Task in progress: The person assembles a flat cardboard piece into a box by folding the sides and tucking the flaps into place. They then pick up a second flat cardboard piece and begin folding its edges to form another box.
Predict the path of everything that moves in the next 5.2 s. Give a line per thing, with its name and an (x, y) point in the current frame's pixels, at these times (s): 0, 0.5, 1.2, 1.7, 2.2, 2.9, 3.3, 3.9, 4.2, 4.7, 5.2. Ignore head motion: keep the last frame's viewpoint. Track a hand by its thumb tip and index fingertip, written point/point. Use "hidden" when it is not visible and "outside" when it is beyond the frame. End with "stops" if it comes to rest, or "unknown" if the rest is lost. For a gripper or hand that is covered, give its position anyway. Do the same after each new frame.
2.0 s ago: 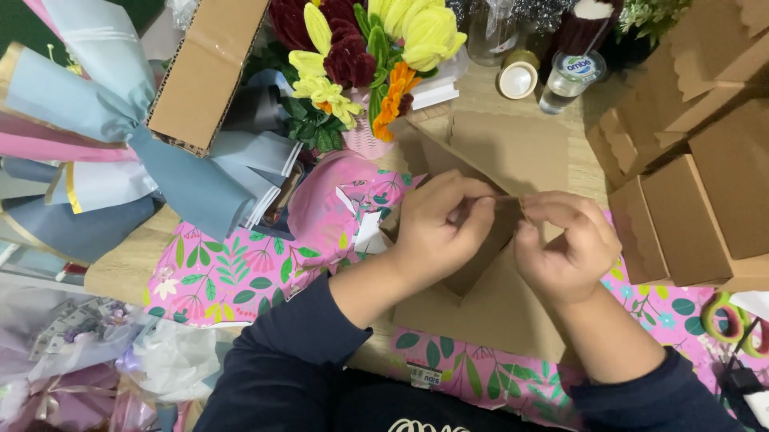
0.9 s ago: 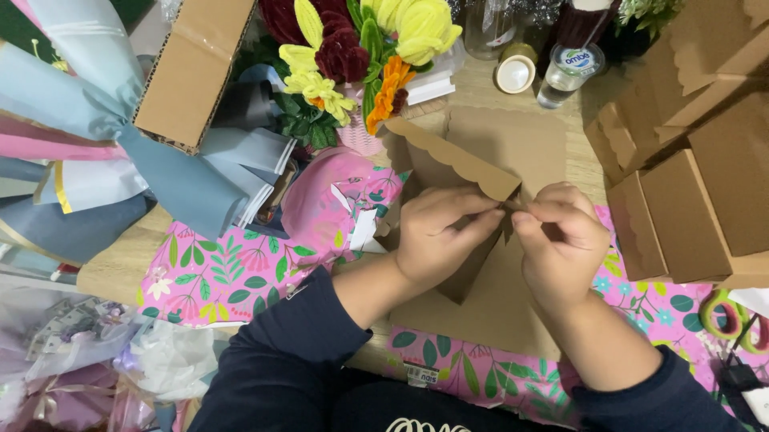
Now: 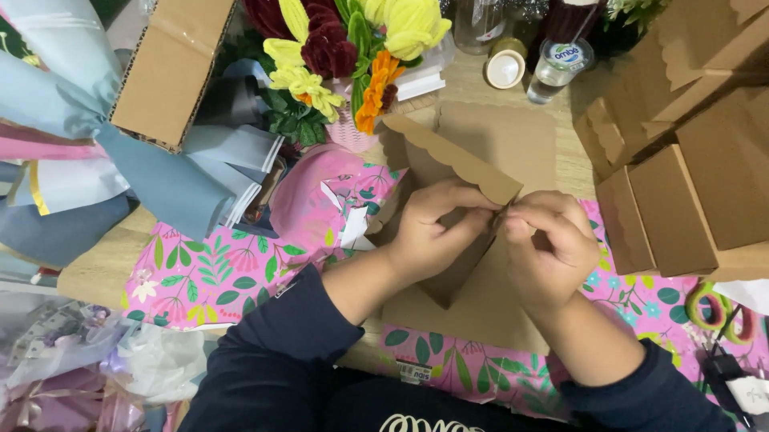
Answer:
brown cardboard box with scalloped lid: (447, 202) (456, 197) (451, 191) (459, 195) (526, 211) (514, 210) (529, 214) (528, 213) (517, 221) (515, 223) (511, 218)
left hand: (493, 206)/(502, 200) (492, 210)/(505, 201) (486, 216)/(509, 197) (494, 228)/(526, 195) (425, 169)/(426, 147) (462, 192)/(445, 166) (477, 200)/(474, 177) (473, 196)/(475, 192) (481, 223)/(478, 217) (483, 227)/(484, 218) (479, 220)/(479, 212)
right hand: (504, 215)/(512, 215) (505, 204)/(534, 179) (515, 198)/(537, 174) (541, 204)/(529, 162) (626, 167)/(607, 146) (527, 177)/(519, 184) (505, 197)/(506, 209) (506, 191)/(517, 198) (500, 211)/(517, 233) (507, 209)/(513, 227) (510, 209)/(501, 216)

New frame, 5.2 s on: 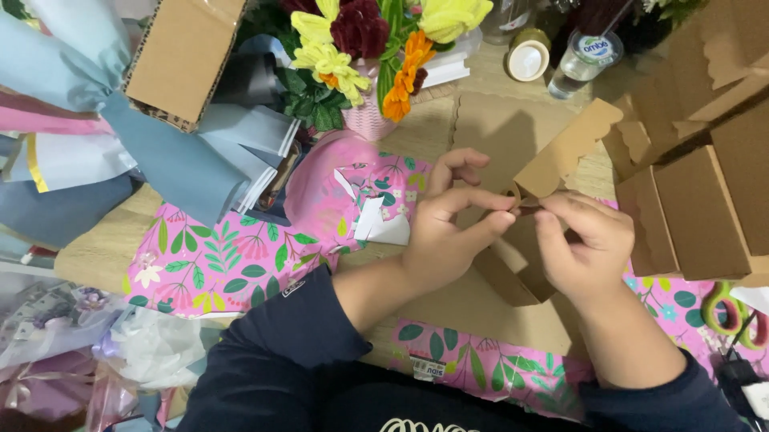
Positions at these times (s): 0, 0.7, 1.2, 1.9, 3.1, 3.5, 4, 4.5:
left hand: (509, 214)/(510, 206) (511, 221)/(509, 211) (514, 228)/(508, 216) (507, 231)/(487, 184) (516, 251)/(518, 183) (517, 239)/(508, 176) (508, 220)/(495, 163) (499, 220)/(498, 162)
right hand: (542, 204)/(530, 211) (531, 215)/(528, 203) (530, 219)/(529, 201) (524, 221)/(522, 202) (522, 223)/(514, 209) (521, 221)/(510, 221) (516, 209)/(498, 210) (509, 212)/(500, 230)

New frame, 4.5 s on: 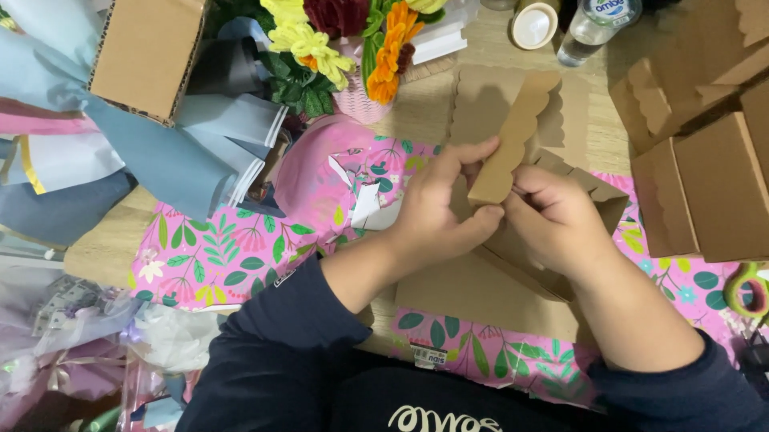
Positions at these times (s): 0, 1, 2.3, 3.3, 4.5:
brown cardboard box with scalloped lid: (535, 202) (550, 206) (549, 195) (502, 204) (481, 193)
left hand: (495, 207)/(493, 144) (514, 215)/(511, 150) (507, 231)/(508, 139) (427, 147)/(445, 110) (440, 148)/(435, 105)
right hand: (508, 198)/(497, 216) (515, 195)/(510, 207) (508, 208)/(503, 216) (590, 160)/(618, 185) (559, 155)/(549, 124)

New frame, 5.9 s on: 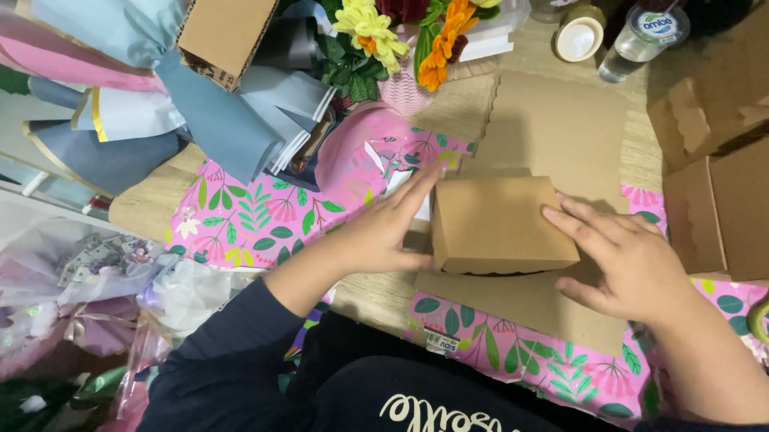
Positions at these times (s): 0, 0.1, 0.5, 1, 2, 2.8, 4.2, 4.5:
brown cardboard box with scalloped lid: (502, 223) (510, 229) (545, 227) (582, 233) (567, 227) (569, 228) (547, 247) (546, 250)
left hand: (438, 267)/(439, 166) (455, 281)/(450, 172) (512, 301)/(461, 161) (503, 326)/(533, 180) (490, 193)/(520, 169) (516, 257)/(518, 164) (497, 287)/(506, 172) (524, 274)/(529, 189)
right hand: (558, 283)/(549, 213) (566, 262)/(556, 211) (648, 232)/(602, 190) (748, 204)/(671, 176) (663, 223)/(627, 198) (611, 242)/(635, 182) (588, 278)/(598, 256) (598, 273)/(612, 278)

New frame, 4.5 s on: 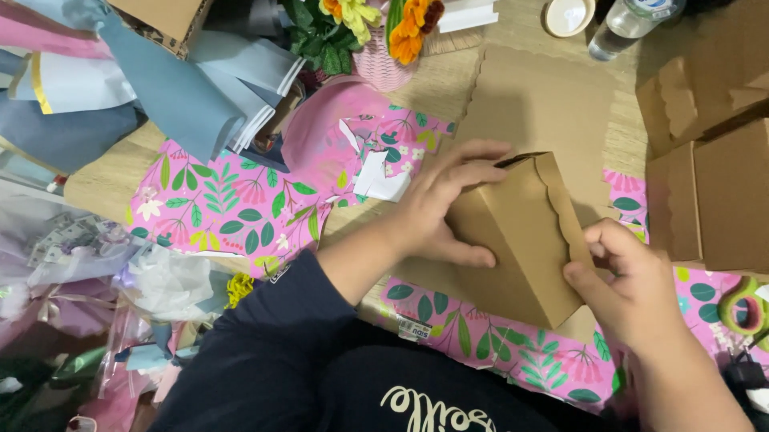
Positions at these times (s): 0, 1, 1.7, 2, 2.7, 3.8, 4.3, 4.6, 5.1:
brown cardboard box with scalloped lid: (519, 238) (511, 242) (553, 245) (559, 248) (491, 402) (359, 347) (252, 270) (254, 217) (219, 203)
left hand: (494, 263)/(501, 173) (478, 199)/(502, 159) (483, 290)/(502, 168) (463, 241)/(490, 256) (397, 409)/outside (291, 429)/outside (191, 302)/(174, 271) (222, 262)/(197, 212) (182, 232)/(152, 199)
right hand: (572, 261)/(585, 266) (549, 288)/(570, 237) (571, 298)/(672, 245) (578, 330)/(663, 327) outside (400, 414)/(439, 359) (278, 390)/(293, 314) (269, 320)/(256, 248) (412, 313)/(423, 244)

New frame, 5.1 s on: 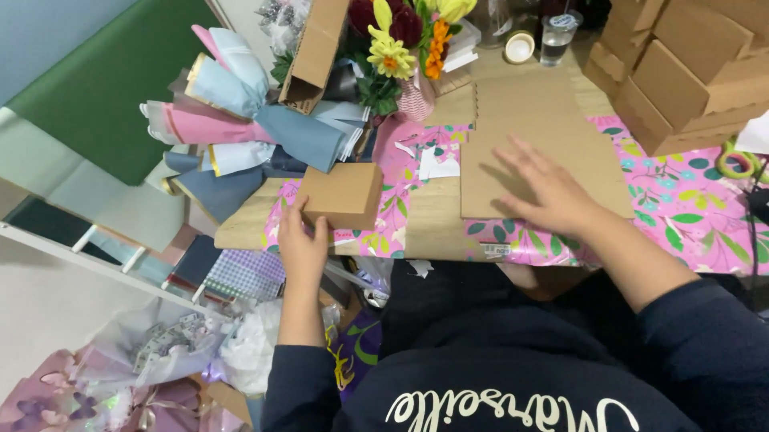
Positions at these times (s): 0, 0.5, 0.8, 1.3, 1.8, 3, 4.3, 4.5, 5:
left hand: (320, 219)/(303, 195) (514, 221)/(497, 174) (518, 224)/(501, 177) (517, 233)/(501, 189) (502, 240)/(497, 202) (519, 195)/(495, 203) (526, 188)/(513, 155) (525, 195)/(499, 152) (539, 226)/(527, 188)
right hand: (500, 203)/(491, 151) (549, 205)/(547, 175) (543, 225)/(549, 173) (546, 232)/(550, 182) (543, 237)/(552, 186) (572, 217)/(562, 192) (536, 191)/(540, 154) (553, 196)/(566, 150) (544, 236)/(534, 199)

